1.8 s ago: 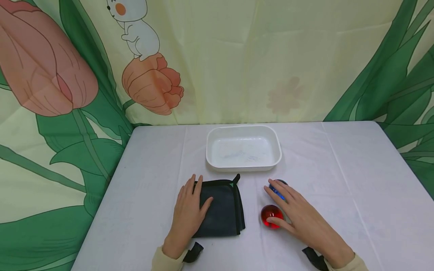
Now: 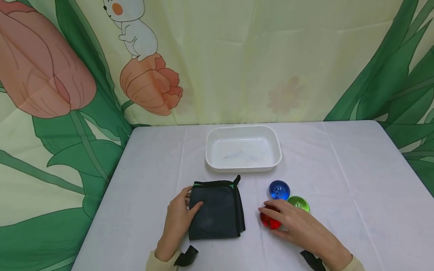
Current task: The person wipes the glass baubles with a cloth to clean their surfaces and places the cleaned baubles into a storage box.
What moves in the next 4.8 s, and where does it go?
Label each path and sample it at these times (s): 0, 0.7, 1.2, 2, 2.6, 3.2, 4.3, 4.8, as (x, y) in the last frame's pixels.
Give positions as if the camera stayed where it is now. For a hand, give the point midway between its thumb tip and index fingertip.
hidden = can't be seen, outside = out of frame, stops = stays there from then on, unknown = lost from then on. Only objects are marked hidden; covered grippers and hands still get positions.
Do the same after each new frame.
dark gray cloth: (217, 209) (217, 209) (218, 206) (225, 199) (233, 202) (234, 200) (237, 199) (238, 197)
red glass ball: (271, 217) (271, 214) (264, 209) (254, 197) (246, 194) (247, 190) (247, 188) (248, 187)
left hand: (199, 196) (200, 192) (204, 187) (216, 179) (227, 180) (227, 190) (243, 191) (246, 188)
right hand: (268, 224) (269, 220) (261, 214) (251, 201) (244, 196) (246, 192) (249, 192) (249, 189)

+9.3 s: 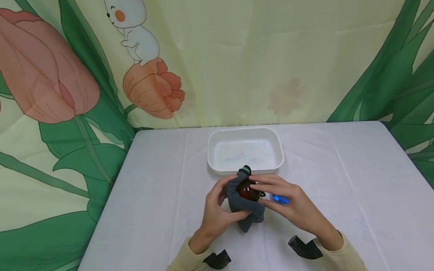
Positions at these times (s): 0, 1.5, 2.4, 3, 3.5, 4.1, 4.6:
right hand: (259, 197) (256, 188) (255, 194) (256, 190) (257, 194) (257, 190) (256, 189)

